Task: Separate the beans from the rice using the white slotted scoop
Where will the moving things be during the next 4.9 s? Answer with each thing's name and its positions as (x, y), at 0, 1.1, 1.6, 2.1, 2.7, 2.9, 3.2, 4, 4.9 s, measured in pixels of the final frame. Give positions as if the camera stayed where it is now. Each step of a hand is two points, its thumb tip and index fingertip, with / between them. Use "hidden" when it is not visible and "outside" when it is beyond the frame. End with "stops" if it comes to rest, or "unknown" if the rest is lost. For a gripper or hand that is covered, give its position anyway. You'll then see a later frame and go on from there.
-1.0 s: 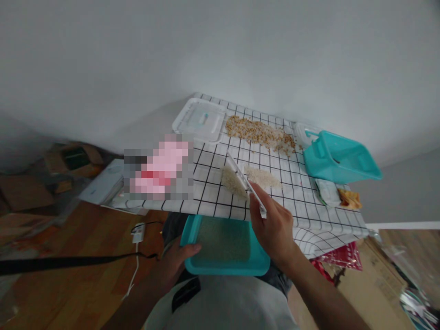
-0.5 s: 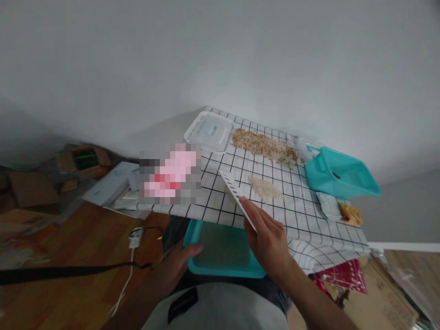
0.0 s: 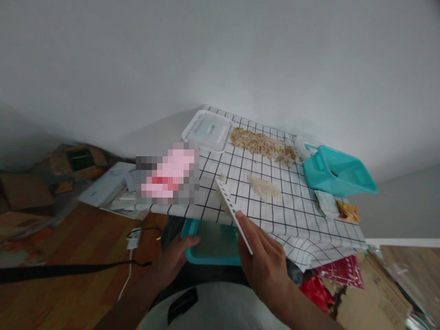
white slotted scoop: (232, 210) (223, 206) (226, 206) (225, 189) (228, 216) (223, 222) (218, 230) (217, 226) (228, 199)
teal tub of rice: (219, 243) (216, 241) (216, 241) (220, 241) (218, 242) (215, 245) (209, 247) (212, 246) (211, 242)
small pile of white rice: (225, 199) hidden (219, 208) (221, 204) (222, 215) hidden hidden hidden hidden
left hand: (200, 236)/(208, 227) (198, 236)/(205, 229) (197, 236)/(204, 229) (196, 237)/(204, 228) (197, 239)/(203, 231) (195, 241)/(201, 230) (197, 237)/(203, 227) (192, 236)/(199, 228) (187, 241)/(189, 241)
right hand: (246, 239)/(239, 216) (240, 236)/(230, 217) (239, 230)/(233, 208) (239, 203)/(227, 188) (250, 236)/(237, 221) (246, 249)/(233, 232) (238, 263)/(227, 242) (244, 246)/(227, 233) (244, 204)/(230, 197)

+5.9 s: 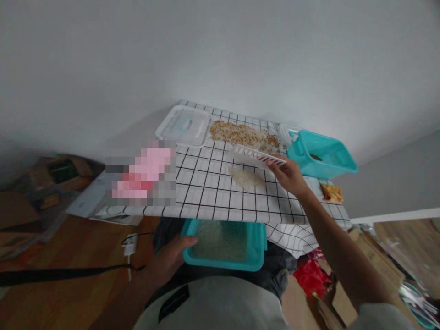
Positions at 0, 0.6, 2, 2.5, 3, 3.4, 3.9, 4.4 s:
white slotted scoop: (258, 156) (252, 189) (230, 212) (242, 185) (237, 191) (242, 207) (230, 223) (233, 211)
teal tub of rice: (224, 244) (232, 246) (228, 241) (235, 240) (235, 241) (226, 238) (222, 242) (225, 237)
small pile of white rice: (246, 178) (245, 192) hidden (231, 205) (230, 205) (230, 212) (226, 213) (221, 215)
left hand: (197, 237)/(208, 231) (206, 238)/(214, 234) (213, 244)/(214, 236) (214, 233)/(219, 232) (212, 233)/(220, 229) (201, 233)/(207, 232) (204, 229)/(209, 225) (203, 229)/(210, 225)
right hand: (269, 164)/(263, 159) (269, 198)/(258, 188) (250, 238)/(238, 221) (258, 201)/(248, 188) (256, 197)/(244, 191) (263, 215)/(249, 207) (254, 243)/(239, 229) (253, 229)/(241, 215)

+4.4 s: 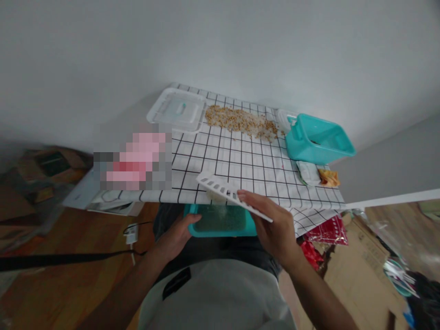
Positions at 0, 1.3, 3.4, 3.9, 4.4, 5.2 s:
white slotted scoop: (230, 193) (211, 226) (376, 59) (328, 103) (346, 102) (343, 126)
teal tub of rice: (223, 221) (234, 213) (327, 72) (300, 108) (312, 101) (311, 99)
left hand: (201, 214)/(208, 210) (189, 212)/(193, 213) (329, 48)/(323, 59) (296, 100)/(292, 105) (302, 84)/(288, 87) (304, 117)/(298, 118)
right hand: (251, 211)/(238, 197) (235, 248)/(222, 233) (404, 47)/(395, 48) (341, 98)/(335, 99) (362, 100)/(357, 100) (359, 118)/(345, 122)

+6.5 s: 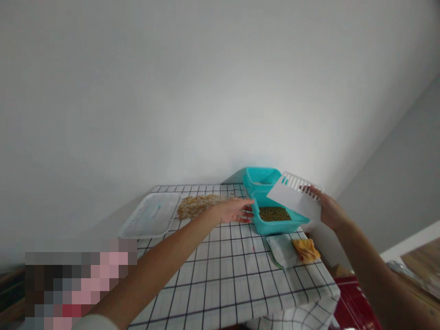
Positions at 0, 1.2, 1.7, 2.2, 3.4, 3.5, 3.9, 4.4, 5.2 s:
white slotted scoop: (295, 195) (236, 192) (237, 198) (241, 202) (233, 199) (235, 194) (237, 202) (238, 210) (228, 206)
pile of mixed beans and rice: (201, 205) (201, 205) (212, 205) (212, 205) (211, 205) (211, 205) (215, 207) (210, 213) (206, 211)
left hand: (258, 202)/(256, 206) (237, 178)/(243, 183) (236, 188)/(241, 192) (242, 192)/(246, 197) (235, 184)/(238, 192) (237, 180)/(240, 188) (239, 183)/(240, 193) (238, 189)/(237, 200) (235, 185)/(237, 197)
right hand: (308, 189)/(302, 190) (234, 208)/(230, 189) (235, 212)/(231, 196) (234, 215)/(232, 198) (226, 215)/(227, 193) (231, 209)/(231, 189) (238, 208)/(237, 197) (237, 215)/(235, 205) (224, 214)/(228, 199)

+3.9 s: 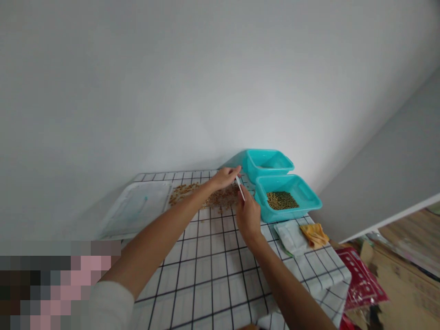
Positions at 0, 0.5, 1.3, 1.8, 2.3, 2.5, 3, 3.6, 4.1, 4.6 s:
white slotted scoop: (240, 189) (242, 198) (231, 194) (242, 188) (249, 201) (260, 218) (251, 205) (239, 180) (238, 187) (236, 197)
pile of mixed beans and rice: (217, 197) (211, 204) (205, 201) (216, 199) (211, 204) (211, 204) (211, 204) (218, 199) (216, 201) (213, 207)
left hand: (242, 167)/(241, 178) (242, 174)/(240, 187) (238, 169)/(239, 184) (239, 165)/(241, 178) (243, 174)/(243, 189) (242, 203)/(250, 196) (239, 186)/(247, 186) (238, 172)/(237, 170) (229, 180)/(234, 178) (227, 186)/(234, 183)
right hand: (242, 196)/(240, 183) (242, 204)/(239, 192) (228, 204)/(231, 187) (242, 194)/(241, 183) (250, 212)/(249, 196) (268, 232)/(264, 214) (253, 220)/(250, 203) (245, 200)/(244, 188) (249, 205)/(246, 197) (244, 218)/(243, 208)

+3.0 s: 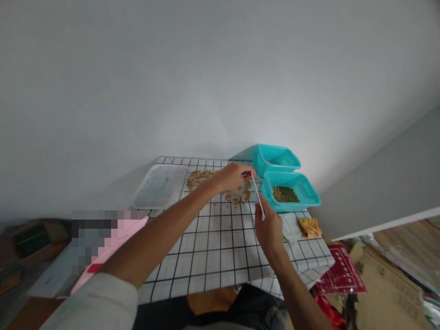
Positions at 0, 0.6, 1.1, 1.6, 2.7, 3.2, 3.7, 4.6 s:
white slotted scoop: (258, 195) (248, 172) (247, 178) (245, 187) (250, 192) (236, 191) (233, 190) (232, 205)
left hand: (249, 178)/(256, 178) (247, 165)/(247, 163) (238, 171)/(243, 170) (237, 176)/(243, 175) (240, 177)/(245, 178) (218, 188)/(221, 186) (217, 192)/(218, 188) (212, 208)/(216, 204)
right hand: (258, 208)/(257, 193) (252, 191)/(251, 180) (255, 195)/(253, 188) (250, 205)/(249, 197) (257, 212)/(257, 203) (255, 200)/(252, 194) (253, 190)/(248, 186) (253, 209)/(247, 202)

